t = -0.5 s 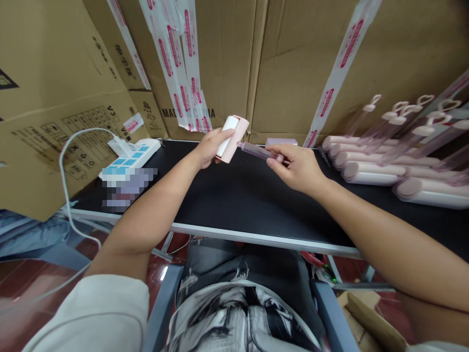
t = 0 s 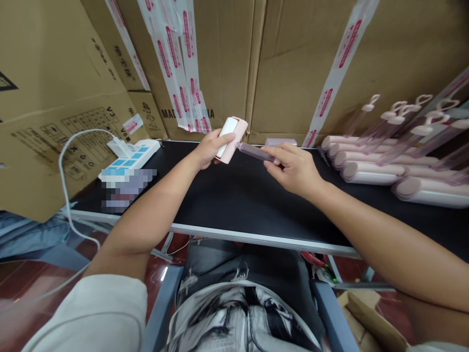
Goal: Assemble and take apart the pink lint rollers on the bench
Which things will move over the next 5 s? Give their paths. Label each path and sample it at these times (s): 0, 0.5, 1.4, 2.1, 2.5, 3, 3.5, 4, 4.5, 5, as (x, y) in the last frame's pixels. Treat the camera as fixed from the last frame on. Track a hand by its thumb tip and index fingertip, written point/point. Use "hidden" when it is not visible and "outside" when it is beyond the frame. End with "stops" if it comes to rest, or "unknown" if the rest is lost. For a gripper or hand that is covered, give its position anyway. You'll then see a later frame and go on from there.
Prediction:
pink roller frame: (235, 142) (236, 142) (237, 141) (253, 159) (258, 162) (258, 162) (253, 159) (254, 161) (262, 161) (254, 159)
white lint roll: (227, 134) (228, 133) (228, 136) (244, 152) (249, 154) (250, 153) (245, 150) (246, 153) (253, 155) (246, 150)
translucent handle tube: (255, 152) (255, 152) (252, 155) (258, 168) (261, 166) (264, 165) (263, 166) stops
pink heart-loop handle cap: hidden hidden hidden (285, 198) (287, 197) (291, 195) (294, 194) (299, 195) (304, 198) hidden
left hand: (240, 133)/(233, 139) (242, 133)/(232, 137) (242, 149)/(232, 134) (259, 163)/(255, 145) (264, 156)/(259, 147) (268, 163)/(258, 147) (265, 158)/(253, 147) (264, 156)/(254, 150) (270, 163)/(258, 150) (265, 155)/(254, 146)
right hand: (267, 161)/(258, 151) (266, 163)/(255, 151) (265, 165)/(254, 152) (256, 169)/(257, 174) (259, 168)/(260, 176) (259, 169)/(266, 179) (256, 176)/(259, 172) (254, 172)/(257, 177) (257, 173)/(262, 180) (257, 175)/(263, 170)

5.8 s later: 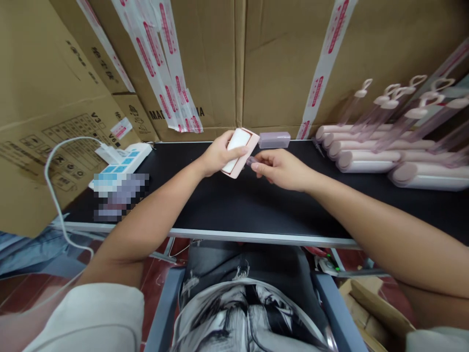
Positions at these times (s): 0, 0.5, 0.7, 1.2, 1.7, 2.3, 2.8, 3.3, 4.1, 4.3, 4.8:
pink roller frame: (245, 155) (273, 118) (273, 117) (254, 143) (252, 150) (252, 165) (356, 174) (375, 170) stops
white lint roll: (236, 147) (263, 100) (266, 101) (245, 136) (243, 144) (245, 173) (356, 184) (375, 180) stops
translucent purple roller cover: (274, 140) (253, 130) (245, 127) (226, 118) (241, 143) (248, 172) (354, 183) (374, 180) stops
translucent handle tube: (252, 161) (279, 131) (279, 128) (264, 150) (259, 157) (268, 147) (374, 152) (407, 148) stops
pink heart-loop handle cap: hidden hidden hidden hidden hidden (291, 122) (404, 118) (452, 116) stops
right hand: (249, 168)/(257, 174) (278, 133)/(272, 140) (273, 130)/(272, 136) (261, 159)/(262, 160) (255, 167)/(258, 167) (270, 135)/(285, 119) (382, 130)/(396, 118) (406, 125)/outside (266, 165)/(274, 152) (270, 165)/(276, 153) (275, 160)/(278, 150)

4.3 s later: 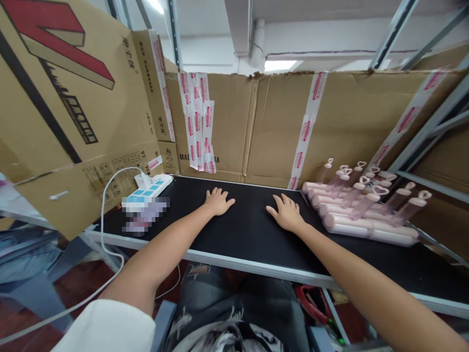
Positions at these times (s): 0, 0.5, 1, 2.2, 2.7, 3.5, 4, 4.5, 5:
left hand: (234, 199)/(227, 193) (230, 199)/(227, 194) (228, 199)/(224, 193) (229, 193)/(226, 196) (234, 198)/(227, 190) (233, 194)/(227, 188) (231, 200)/(226, 192) (232, 206)/(227, 196) (241, 198)/(242, 195)
right hand: (268, 206)/(274, 197) (272, 203)/(275, 195) (270, 204)/(275, 190) (279, 200)/(284, 205) (268, 208)/(273, 201) (269, 205)/(271, 197) (271, 208)/(271, 204) (284, 203)/(283, 200) (361, 211)/(367, 211)

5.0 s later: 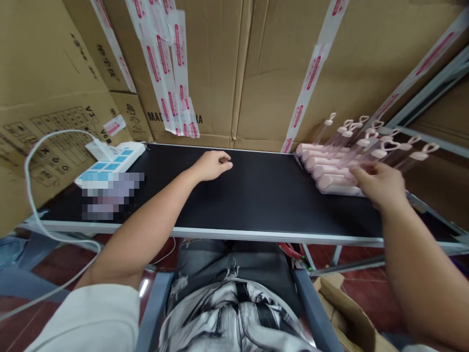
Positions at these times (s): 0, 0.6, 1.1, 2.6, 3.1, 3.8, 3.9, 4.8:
pink roller frame: (341, 180) (253, 156) (266, 150) (243, 171) (244, 160) (243, 153) (244, 150) (251, 148)
white lint roll: (341, 189) (249, 165) (260, 157) (237, 161) (237, 156) (238, 157) (239, 155) (244, 158)
translucent purple roller cover: (340, 189) (247, 167) (226, 141) (221, 151) stops
translucent handle tube: (365, 164) (276, 145) (291, 140) hidden hidden (256, 151) (255, 150) (266, 146)
pink heart-loop handle cap: (383, 150) (297, 131) (312, 129) hidden hidden (265, 148) (264, 146) (275, 140)
left hand: (231, 166)/(231, 162) (249, 171)/(242, 158) (228, 151)/(225, 130) (251, 167)/(242, 158) (245, 160)/(234, 146) (240, 147)/(232, 144) (246, 150)/(232, 143) (248, 159)/(237, 140)
right hand: (355, 171)/(361, 169) (266, 143)/(271, 151) (281, 136)/(284, 146) unknown

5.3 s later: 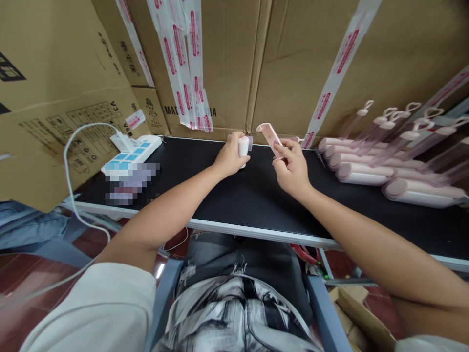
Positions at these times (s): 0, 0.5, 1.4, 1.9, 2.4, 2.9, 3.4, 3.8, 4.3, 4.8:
pink roller frame: (270, 138) (271, 139) (243, 147) (237, 140) (240, 132) (264, 154) (224, 108) (221, 134) (247, 151) (242, 148)
translucent handle tube: (287, 140) (279, 145) (264, 157) (268, 149) (260, 137) (276, 160) (329, 124) (298, 131) (286, 143) (278, 158)
pink heart-loop handle cap: (297, 139) (296, 139) (285, 162) (297, 153) (275, 174) stops
left hand: (246, 159)/(244, 139) (247, 156)/(242, 132) (251, 143)/(256, 147) (242, 129)/(252, 138) (241, 128)/(250, 129) (266, 158)/(268, 161) (231, 114)/(240, 116) (217, 142)/(215, 139) (232, 149)/(232, 149) (244, 141)/(240, 132)
right hand: (275, 160)/(269, 146) (275, 159)/(267, 145) (282, 157)/(277, 163) (289, 157)/(292, 144) (268, 179)/(271, 174) (272, 169)/(268, 159) (317, 136)/(314, 133) (297, 142)/(301, 139) (289, 150)/(289, 148) (282, 163)/(284, 162)

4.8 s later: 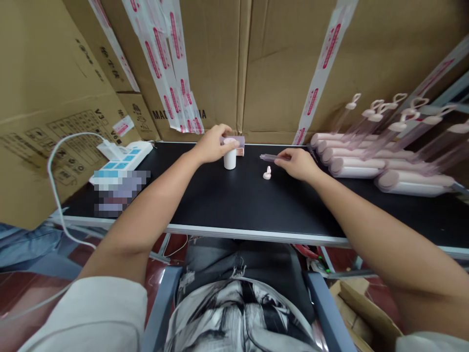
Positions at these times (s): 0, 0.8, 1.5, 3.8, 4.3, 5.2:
pink roller frame: (239, 152) (239, 152) (239, 152) (239, 152) (239, 152) (224, 153)
white lint roll: (230, 155) (210, 164) (222, 148) (194, 124) (208, 136) (205, 132)
translucent handle tube: (270, 157) (271, 162) hidden hidden (285, 157) (240, 139)
round pink roll end cap: hidden hidden hidden (261, 159) (239, 165) (238, 167)
left hand: (235, 143)/(231, 134) (222, 163)/(216, 146) (235, 143)/(216, 137) (195, 121)/(187, 115) (215, 134)/(208, 123) (230, 157)/(232, 147)
right hand: (275, 162)/(277, 161) (276, 169)/(279, 168) (245, 155)/(243, 143) (259, 160)/(258, 151) (242, 162)/(239, 162) (233, 150)/(245, 141)

